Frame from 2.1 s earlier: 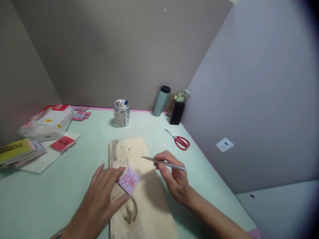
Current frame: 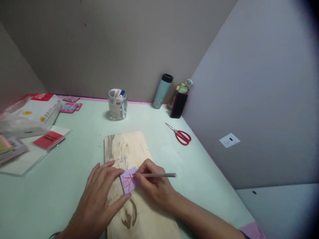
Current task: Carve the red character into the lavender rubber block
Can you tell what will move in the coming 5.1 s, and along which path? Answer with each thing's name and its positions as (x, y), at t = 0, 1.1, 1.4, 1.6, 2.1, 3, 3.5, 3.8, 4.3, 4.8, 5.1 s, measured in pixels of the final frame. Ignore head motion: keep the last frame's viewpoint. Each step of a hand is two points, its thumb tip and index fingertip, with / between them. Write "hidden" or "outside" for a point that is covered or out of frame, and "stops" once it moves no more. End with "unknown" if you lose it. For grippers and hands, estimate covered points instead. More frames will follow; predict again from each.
silver craft knife: (155, 175) (154, 176) (154, 176) (154, 176) (154, 176) (154, 173) (154, 175) (154, 176) (154, 176) (154, 182) (156, 185)
left hand: (127, 190)/(124, 174) (126, 190)/(124, 176) (126, 189)/(124, 175) (126, 190)/(124, 176) (127, 190)/(124, 176) (127, 189)/(121, 187) (129, 191)/(120, 189) (130, 191)/(119, 190) (130, 197)/(123, 183) (127, 191)/(131, 170) (127, 192)/(129, 172)
right hand: (137, 175)/(141, 180) (137, 175)/(143, 182) (137, 176)/(143, 182) (137, 176)/(143, 181) (137, 176)/(143, 181) (136, 176)/(144, 180) (136, 177)/(144, 181) (136, 178)/(144, 181) (137, 178)/(144, 181) (135, 186)/(144, 186) (138, 184)/(143, 187)

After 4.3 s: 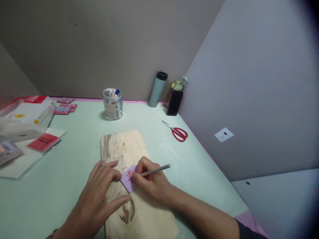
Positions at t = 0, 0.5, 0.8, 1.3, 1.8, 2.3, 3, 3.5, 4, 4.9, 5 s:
silver craft knife: (151, 172) (150, 177) (152, 180) (150, 192) (150, 203) (153, 190) (153, 189) (153, 185) (154, 183) (154, 187) (153, 186)
left hand: (128, 193)/(120, 180) (125, 188)/(128, 167) (125, 189)/(126, 170) (124, 186)/(126, 169) (124, 187)/(125, 170) (125, 187)/(125, 170) (125, 187)/(125, 170) (128, 191)/(118, 182) (123, 189)/(114, 189) (124, 190)/(116, 193) (125, 191)/(116, 194)
right hand: (134, 175)/(141, 177) (132, 182)/(141, 182) (135, 180)/(140, 183) (135, 185)/(139, 189) (134, 186)/(136, 194) (135, 184)/(140, 189) (136, 184)/(142, 190) stops

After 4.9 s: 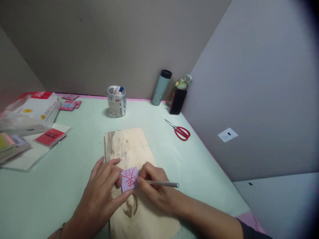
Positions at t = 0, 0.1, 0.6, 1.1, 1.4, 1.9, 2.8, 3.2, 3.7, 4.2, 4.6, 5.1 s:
lavender rubber block with red character: (130, 179) (130, 179) (131, 181) (131, 181) (132, 182) (132, 181) (132, 181) (133, 180) (132, 181) (132, 181) (137, 162) (139, 160)
silver craft knife: (157, 183) (156, 183) (156, 179) (156, 180) (156, 182) (157, 172) (161, 164) (161, 163) (162, 165) (150, 185) (152, 170) (154, 169)
left hand: (127, 186)/(119, 188) (128, 186)/(120, 189) (130, 190)/(130, 169) (131, 190)/(129, 170) (131, 190)/(129, 171) (130, 190)/(129, 171) (129, 190)/(129, 180) (128, 190)/(132, 193) (120, 183)/(122, 179) (118, 177)/(121, 171) (116, 177)/(117, 174) (118, 180)/(117, 179)
right hand: (140, 178)/(146, 185) (140, 179)/(146, 185) (139, 176)/(145, 181) (139, 176)/(145, 182) (139, 179)/(145, 184) (139, 174)/(146, 178) (143, 164)/(150, 169) (144, 164)/(150, 168) (146, 159)/(138, 163) (139, 199)/(131, 168) (142, 172)/(141, 154) (142, 171)/(144, 151)

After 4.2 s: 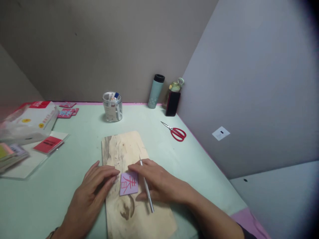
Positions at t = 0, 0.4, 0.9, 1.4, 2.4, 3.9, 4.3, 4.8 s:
lavender rubber block with red character: (129, 183) (134, 165) (135, 162) (131, 170) (130, 179) (127, 177) stops
silver craft knife: (147, 186) (149, 172) (150, 170) (150, 177) (144, 183) (153, 170) (151, 173) (152, 174)
left hand: (115, 180)/(118, 174) (113, 181)/(114, 178) (116, 183)/(115, 183) (113, 174)/(111, 174) (121, 149)/(118, 142) (124, 184)/(124, 169) stops
right hand: (136, 201)/(127, 170) (139, 174)/(137, 156) (139, 173)/(139, 154) (137, 181)/(136, 161) (134, 185)/(130, 168) (138, 175)/(142, 175) (138, 177)/(141, 178) (138, 177)/(143, 179)

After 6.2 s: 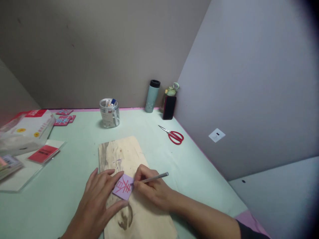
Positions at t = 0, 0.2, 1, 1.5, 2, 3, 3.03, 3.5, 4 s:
silver craft knife: (149, 180) (149, 179) (148, 180) (149, 179) (148, 183) (147, 178) (146, 179) (140, 183) (146, 190)
left hand: (124, 197)/(123, 174) (125, 198)/(123, 175) (118, 196)/(124, 173) (117, 195)/(124, 173) (117, 196)/(125, 173) (120, 194)/(122, 181) (121, 194)/(123, 182) (119, 193)/(123, 189) (120, 194)/(131, 190)
right hand: (135, 184)/(141, 185) (135, 184)/(140, 185) (132, 186)/(138, 188) (133, 185)/(139, 186) (132, 186)/(138, 189) (127, 188)/(134, 185) (127, 190)/(133, 186) (128, 188)/(135, 188) (128, 198)/(135, 197)

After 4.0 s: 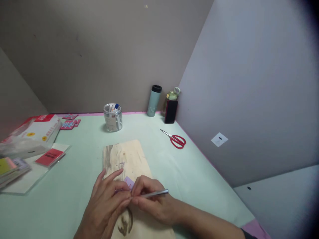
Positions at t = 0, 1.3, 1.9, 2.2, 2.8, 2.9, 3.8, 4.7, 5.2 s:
silver craft knife: (149, 195) (148, 192) (156, 177) (153, 180) (146, 224) (144, 228) (151, 202) (152, 185) (152, 185)
left hand: (123, 199)/(133, 195) (123, 199)/(130, 193) (123, 200)/(123, 177) (123, 200)/(125, 179) (122, 201)/(125, 181) stops
right hand: (131, 203)/(138, 202) (131, 198)/(137, 203) (136, 182)/(143, 182) (136, 185)/(145, 186) (131, 199)/(136, 208) (130, 201)/(135, 210) (141, 181)/(141, 193) (134, 186)/(142, 190) (135, 187)/(143, 190)

